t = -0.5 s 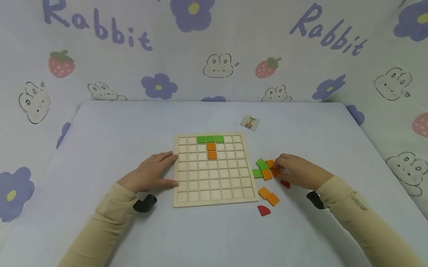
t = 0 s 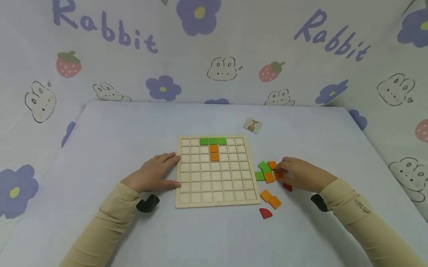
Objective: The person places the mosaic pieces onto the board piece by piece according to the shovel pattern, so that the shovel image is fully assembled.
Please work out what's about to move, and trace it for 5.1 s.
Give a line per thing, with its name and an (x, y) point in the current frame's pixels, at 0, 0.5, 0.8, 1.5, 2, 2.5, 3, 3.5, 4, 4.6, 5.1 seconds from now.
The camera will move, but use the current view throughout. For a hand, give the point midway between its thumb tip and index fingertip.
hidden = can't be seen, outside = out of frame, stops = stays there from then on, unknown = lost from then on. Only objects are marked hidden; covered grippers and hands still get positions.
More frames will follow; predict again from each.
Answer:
orange square tile: (279, 175) (273, 165) (261, 163) (232, 157) (219, 159) (216, 164) stops
right hand: (276, 174) (270, 167) (259, 165) (233, 158) (220, 160) (219, 163) (220, 165) (219, 165) (222, 161) (257, 153) (269, 163)

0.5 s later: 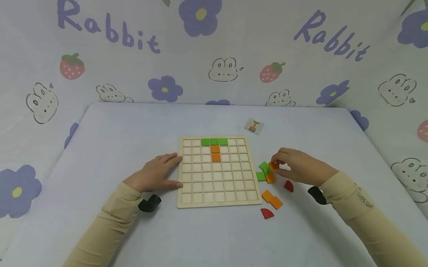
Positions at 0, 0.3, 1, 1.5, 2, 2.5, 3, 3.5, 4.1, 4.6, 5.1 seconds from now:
orange square tile: (274, 165) (262, 164) (233, 158) (220, 160) (217, 164) stops
right hand: (271, 167) (261, 165) (234, 159) (221, 160) (221, 163) (221, 165) (220, 166) (223, 162) (259, 154) (271, 163) (273, 166)

